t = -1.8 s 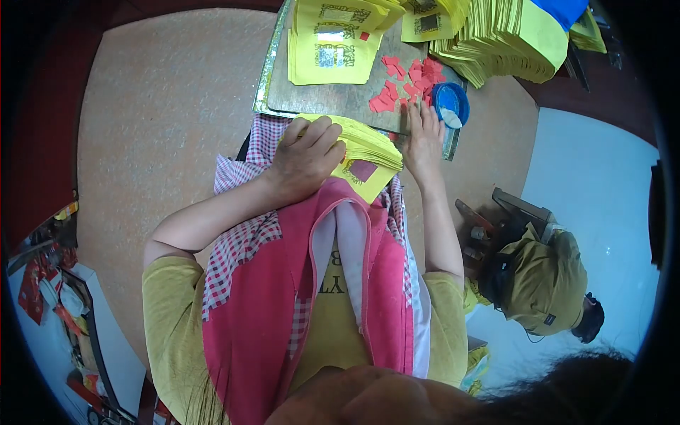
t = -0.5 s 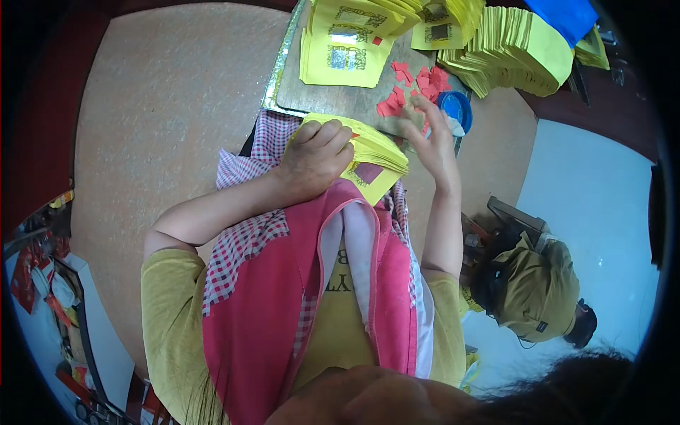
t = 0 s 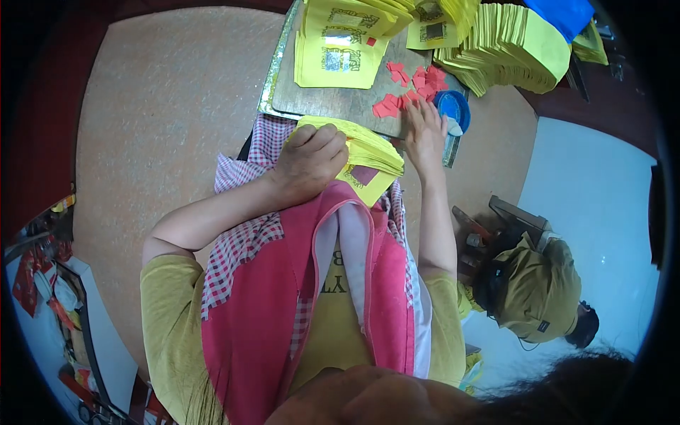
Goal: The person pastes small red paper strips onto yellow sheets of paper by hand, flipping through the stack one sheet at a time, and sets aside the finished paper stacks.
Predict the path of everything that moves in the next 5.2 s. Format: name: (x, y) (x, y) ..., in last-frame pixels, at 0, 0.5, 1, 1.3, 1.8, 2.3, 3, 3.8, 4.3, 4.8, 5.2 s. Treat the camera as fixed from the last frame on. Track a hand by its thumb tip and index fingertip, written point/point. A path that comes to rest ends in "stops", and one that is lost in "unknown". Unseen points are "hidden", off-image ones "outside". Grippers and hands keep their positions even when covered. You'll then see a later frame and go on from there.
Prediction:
right hand: (406, 126)/(405, 103) (415, 128)/(407, 116) (407, 139)/(405, 122) (416, 138)/(411, 124) (419, 144)/(418, 117) (419, 138)/(422, 118) (354, 141)/(357, 123) (399, 136)/(400, 129) (368, 154)/(368, 131) (364, 163)/(368, 134) (368, 178)/(376, 132)

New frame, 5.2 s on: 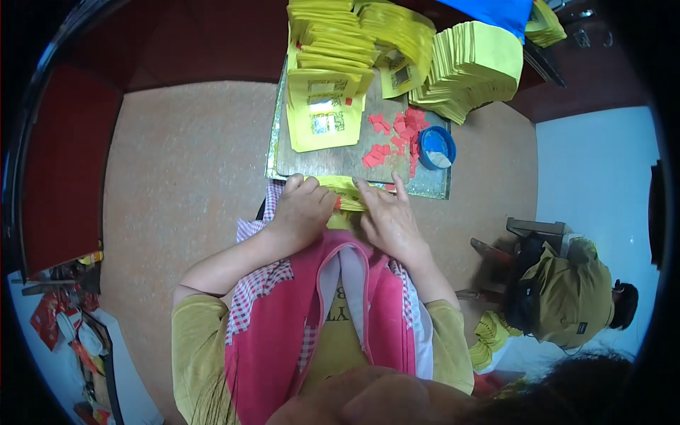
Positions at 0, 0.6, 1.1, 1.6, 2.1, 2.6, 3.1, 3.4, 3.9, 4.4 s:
stack of yellow printed sheets: (346, 200) (351, 215) stops
stack of yellow sheets with red strips: (331, 198) (315, 126) (312, 121) (309, 122) (294, 127) (311, 123) (318, 119) (322, 119) stops
left hand: (331, 207)/(333, 199) (291, 119)/(292, 117) (289, 124)/(272, 116) (285, 132)/(266, 115) (274, 132)/(246, 114) (291, 127)/(265, 110) (294, 130)/(274, 113) (301, 133)/(270, 118) (308, 137)/(281, 118) (308, 135)/(276, 117)
right hand: (362, 221)/(361, 179) (399, 183)/(419, 154) (439, 165)/(457, 143) (404, 229)/(411, 226) (372, 218)/(376, 222) (415, 246)/(429, 228) (444, 284)/(444, 272) (462, 267)/(461, 250) (466, 193)/(470, 180) (455, 177)/(458, 168)

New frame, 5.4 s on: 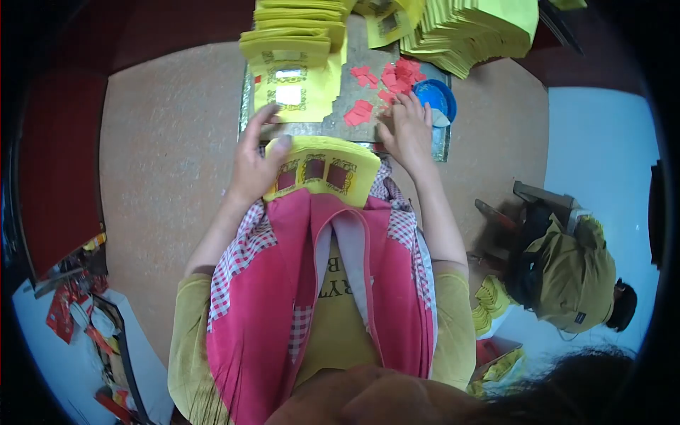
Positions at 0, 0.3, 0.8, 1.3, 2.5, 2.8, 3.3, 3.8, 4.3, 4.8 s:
small red paper strip: hidden hidden hidden hidden hidden (367, 128) (332, 150) (324, 154) hidden hidden
left hand: (286, 139)/(273, 107) (302, 151)/(289, 119) (299, 156)/(299, 127) (287, 163)/(297, 141) (310, 164)/(313, 155) (311, 168)/(311, 162) (311, 170)/(311, 163) (311, 169)/(312, 162) (311, 172)/(311, 165) (310, 176)/(312, 168)
right hand: (384, 121)/(388, 114) (337, 152)/(341, 147) (374, 125)/(374, 105) (389, 124)/(381, 105) (387, 134)/(399, 113) (372, 131)/(379, 122) (335, 152)/(334, 124) (331, 157)/(333, 149) (339, 146)/(341, 131) (325, 152)/(328, 143)

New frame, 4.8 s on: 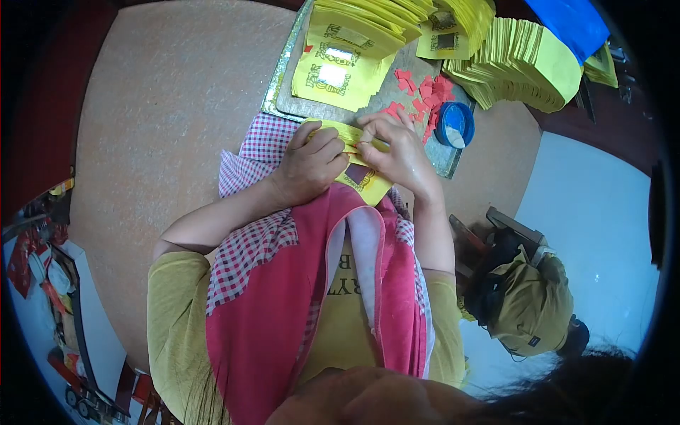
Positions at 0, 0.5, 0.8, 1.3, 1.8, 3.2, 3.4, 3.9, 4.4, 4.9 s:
small red paper strip: hidden hidden hidden hidden hidden hidden hidden (417, 140) (356, 148) (351, 139)
right hand: (363, 146)/(367, 138) (362, 154)/(371, 129) (368, 151)/(382, 117) (378, 165)/(366, 149) (425, 159)/(412, 130) (390, 154)/(400, 128) (428, 151)/(433, 134) (419, 153)/(423, 139) (361, 153)/(367, 146) (422, 151)/(426, 133)

